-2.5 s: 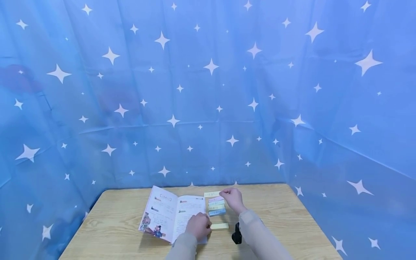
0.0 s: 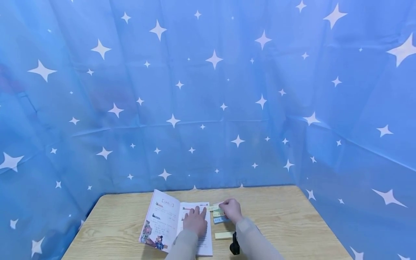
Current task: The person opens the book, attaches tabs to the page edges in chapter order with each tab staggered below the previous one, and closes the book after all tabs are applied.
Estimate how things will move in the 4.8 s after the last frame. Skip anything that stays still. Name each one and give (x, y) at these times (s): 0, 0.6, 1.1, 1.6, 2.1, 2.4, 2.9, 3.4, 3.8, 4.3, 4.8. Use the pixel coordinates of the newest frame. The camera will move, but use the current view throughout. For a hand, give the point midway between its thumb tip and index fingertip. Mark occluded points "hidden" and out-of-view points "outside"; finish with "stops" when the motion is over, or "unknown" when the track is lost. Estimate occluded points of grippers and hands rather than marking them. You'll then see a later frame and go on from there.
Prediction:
left hand: (211, 214) (210, 215) (210, 216) (215, 215) (215, 215) (216, 215) (212, 217) (210, 242) (209, 245) (208, 242) (207, 237)
right hand: (225, 208) (211, 236) (211, 241) (212, 245) (212, 243) (213, 245) (211, 241) (213, 244) (213, 239) (218, 237) (218, 241)

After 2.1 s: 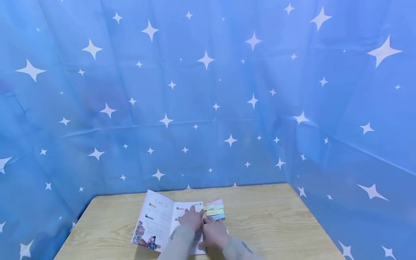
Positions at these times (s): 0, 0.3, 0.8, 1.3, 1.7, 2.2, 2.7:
left hand: (209, 214) (209, 214) (205, 216) (203, 241) (202, 243) (201, 241) (201, 235)

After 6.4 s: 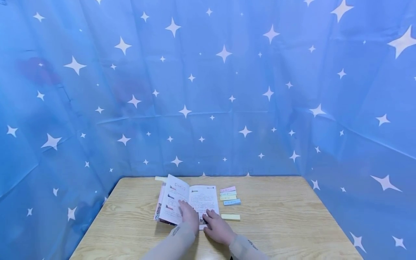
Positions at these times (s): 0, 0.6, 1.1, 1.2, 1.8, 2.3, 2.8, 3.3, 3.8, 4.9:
yellow sticky tab: (161, 178) (158, 190) stops
left hand: (198, 215) (195, 206) (191, 204) (191, 204) (187, 207) stops
right hand: (208, 222) (208, 222) (200, 221) (197, 220) (190, 212) (189, 204) (192, 194) (191, 202) (189, 216) (199, 228)

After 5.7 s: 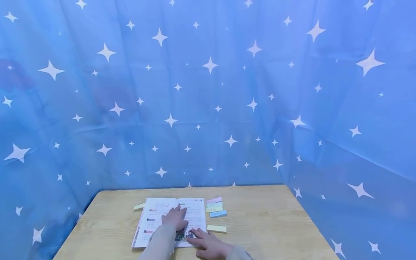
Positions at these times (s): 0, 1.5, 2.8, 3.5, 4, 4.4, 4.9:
pink sticky tab pad: (214, 201) (214, 201) (212, 198) (208, 198) (206, 199) stops
pink sticky tab: (214, 200) (214, 200) (212, 196) (208, 198) (206, 198) stops
left hand: (192, 215) (209, 203) (210, 200) (205, 202) (204, 202) stops
right hand: (195, 246) (195, 245) (197, 247) (197, 243) (217, 210) (223, 196) (217, 195)

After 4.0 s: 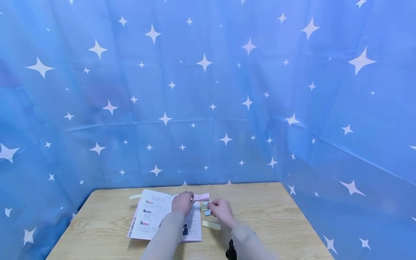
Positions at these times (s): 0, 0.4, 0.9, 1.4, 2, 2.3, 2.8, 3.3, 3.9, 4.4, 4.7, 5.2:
pink sticky tab pad: (202, 197) (201, 197) (199, 196) (201, 197) (201, 199) (199, 200) (200, 210) (212, 229) stops
pink sticky tab: (202, 196) (201, 195) (199, 195) (200, 195) (200, 196) (201, 194) (208, 191) (210, 195) (211, 196) (212, 196) (209, 197) (208, 198)
left hand: (199, 200) (199, 199) (199, 198) (200, 198) (200, 200) (198, 201) (198, 211) (209, 228) (211, 234) (213, 234) (213, 234) (204, 218)
right hand: (212, 209) (218, 195) (212, 194) (212, 193) (212, 195) (214, 192) (221, 190) (223, 194) (224, 195) (224, 195) (222, 196) (220, 197)

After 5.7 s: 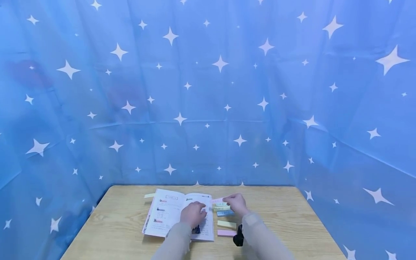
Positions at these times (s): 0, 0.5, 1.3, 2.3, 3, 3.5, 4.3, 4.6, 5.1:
right hand: (229, 200) (226, 202) (224, 203) (225, 205) (226, 205) (223, 213) (216, 238) stops

